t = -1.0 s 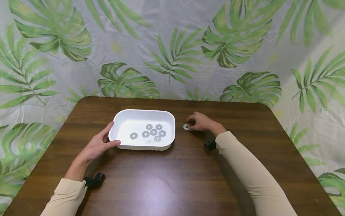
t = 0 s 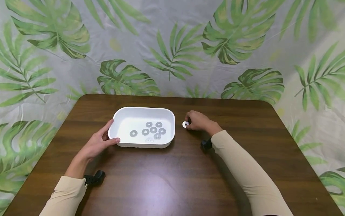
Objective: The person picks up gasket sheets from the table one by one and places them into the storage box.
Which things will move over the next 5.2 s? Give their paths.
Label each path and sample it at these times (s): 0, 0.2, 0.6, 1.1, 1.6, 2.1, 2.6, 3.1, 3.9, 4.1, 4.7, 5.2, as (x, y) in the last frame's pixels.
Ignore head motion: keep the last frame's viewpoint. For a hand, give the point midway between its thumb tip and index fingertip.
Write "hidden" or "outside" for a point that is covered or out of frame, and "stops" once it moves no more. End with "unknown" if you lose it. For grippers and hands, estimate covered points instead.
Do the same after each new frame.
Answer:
small gray ring gasket: (185, 124) (185, 124) (184, 123) (184, 123) (188, 118) (178, 109) (170, 108) (163, 109) (147, 116) (143, 118) (138, 117) (140, 125)
right hand: (189, 124) (187, 123) (186, 123) (186, 124) (189, 119) (180, 110) (171, 109) (165, 110) (149, 117) (145, 118) (140, 117) (145, 115)

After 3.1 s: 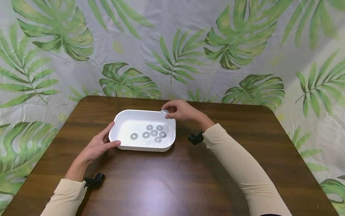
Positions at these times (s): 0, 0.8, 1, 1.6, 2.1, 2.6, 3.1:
small gray ring gasket: (164, 112) (149, 119) (144, 120) (139, 120) (141, 128) stops
right hand: (166, 113) (150, 120) (147, 121) (141, 120) (147, 118) (171, 125) (196, 135)

